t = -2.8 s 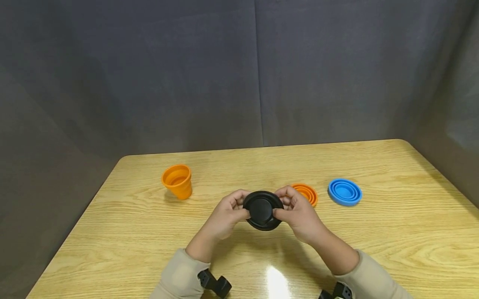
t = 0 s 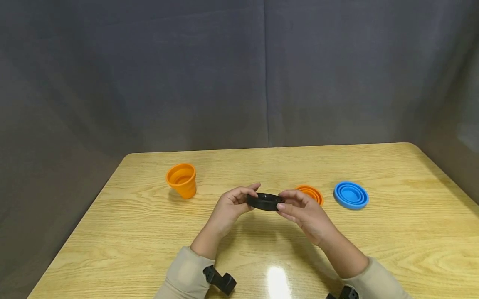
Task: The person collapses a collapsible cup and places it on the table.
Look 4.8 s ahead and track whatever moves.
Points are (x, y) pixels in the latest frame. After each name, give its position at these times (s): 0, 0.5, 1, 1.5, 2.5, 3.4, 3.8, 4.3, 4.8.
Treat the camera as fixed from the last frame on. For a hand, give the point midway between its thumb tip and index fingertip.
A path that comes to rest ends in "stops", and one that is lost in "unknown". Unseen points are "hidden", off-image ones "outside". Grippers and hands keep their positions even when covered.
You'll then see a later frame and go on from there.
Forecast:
left hand: (258, 197) (258, 194) (259, 194) (257, 197) (236, 192) (196, 180) (182, 175) stops
right hand: (277, 197) (280, 196) (276, 199) (271, 201) (270, 195) (265, 192) (264, 190) (263, 192) (263, 195)

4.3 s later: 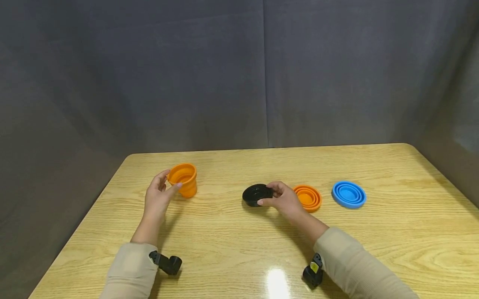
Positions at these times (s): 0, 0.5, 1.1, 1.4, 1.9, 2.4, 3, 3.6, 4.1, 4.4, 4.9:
orange collapsible cup: (183, 180) (184, 180) (183, 180) (182, 180) (190, 181) (211, 182) (235, 191) (252, 206) (256, 217) (259, 222) (261, 227)
left hand: (181, 175) (182, 177) (185, 178) (184, 178) (191, 179) (211, 179) (231, 187) (245, 197) (248, 199) (250, 203) (251, 205)
right hand: (262, 191) (263, 194) (264, 199) (265, 198) (267, 192) (264, 188) (261, 187) (262, 194) (265, 201) (269, 205) (273, 211)

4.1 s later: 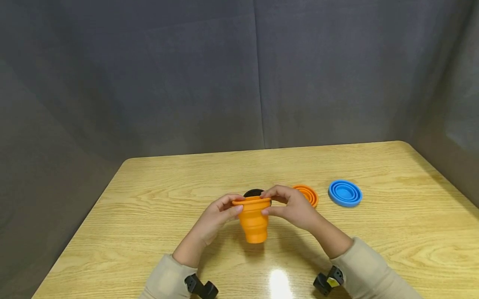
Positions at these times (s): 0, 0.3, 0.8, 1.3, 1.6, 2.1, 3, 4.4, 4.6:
orange collapsible cup: (253, 218) (255, 223) (257, 228) (257, 229) (259, 230) (259, 226) (254, 215) (260, 206) (260, 206)
left hand: (245, 200) (247, 204) (247, 206) (249, 210) (250, 211) (250, 212) (246, 202) (251, 200) (250, 200)
right hand: (262, 202) (266, 206) (269, 211) (266, 210) (266, 212) (266, 211) (263, 210) (268, 198) (268, 199)

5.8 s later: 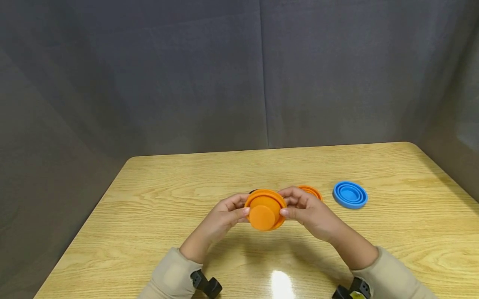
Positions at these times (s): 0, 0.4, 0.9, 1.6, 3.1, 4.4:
orange collapsible cup: (265, 209) (268, 216) (268, 219) (268, 219) (268, 212) (267, 210)
left hand: (255, 202) (256, 206) (261, 208) (262, 210) (261, 199) (261, 201)

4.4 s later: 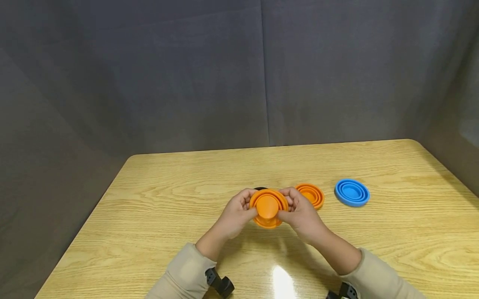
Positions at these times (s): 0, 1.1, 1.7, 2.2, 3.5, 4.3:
orange collapsible cup: (268, 208) (267, 215) (259, 208) (260, 203) (228, 196) (213, 201)
left hand: (263, 199) (259, 210) (252, 204) (251, 196) (224, 191) (211, 196)
right hand: (274, 202) (276, 207) (271, 200) (271, 198) (240, 191) (225, 196)

